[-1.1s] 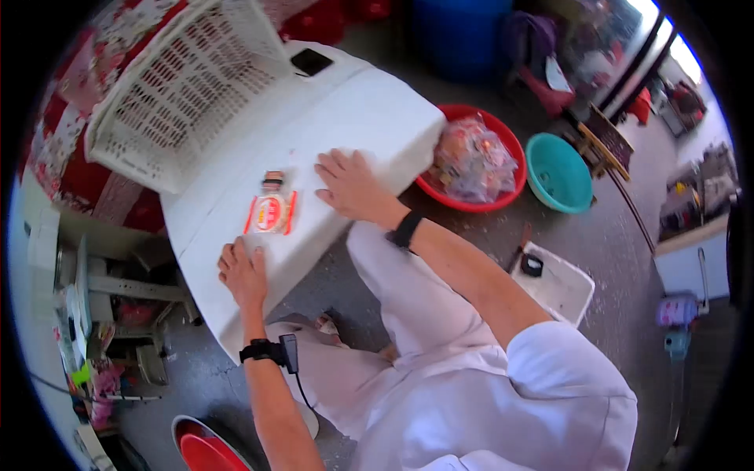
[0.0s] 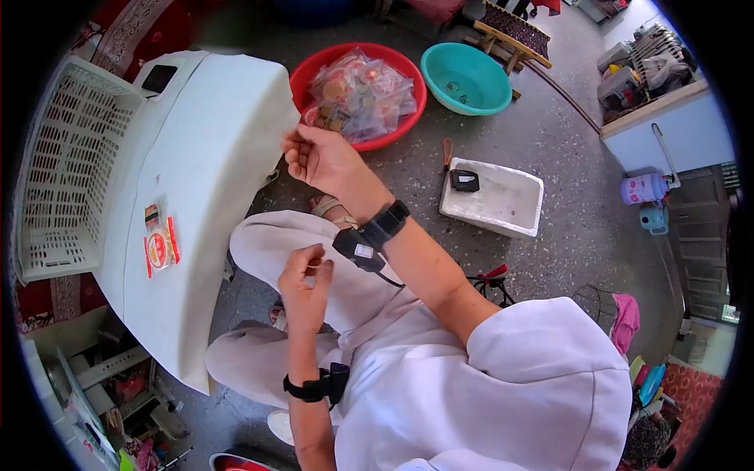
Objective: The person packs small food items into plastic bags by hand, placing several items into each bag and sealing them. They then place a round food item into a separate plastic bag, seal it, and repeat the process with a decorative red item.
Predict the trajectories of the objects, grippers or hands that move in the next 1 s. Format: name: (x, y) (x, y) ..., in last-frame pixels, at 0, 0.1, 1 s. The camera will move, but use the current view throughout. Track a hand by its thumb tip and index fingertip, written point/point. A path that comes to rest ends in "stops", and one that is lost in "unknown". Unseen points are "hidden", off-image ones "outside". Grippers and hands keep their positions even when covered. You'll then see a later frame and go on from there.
left hand: (326, 261)/(320, 246) (342, 263)/(336, 244) (147, 284)/(142, 280)
right hand: (300, 124)/(287, 134) (306, 118)/(290, 124) (159, 102)/(171, 94)

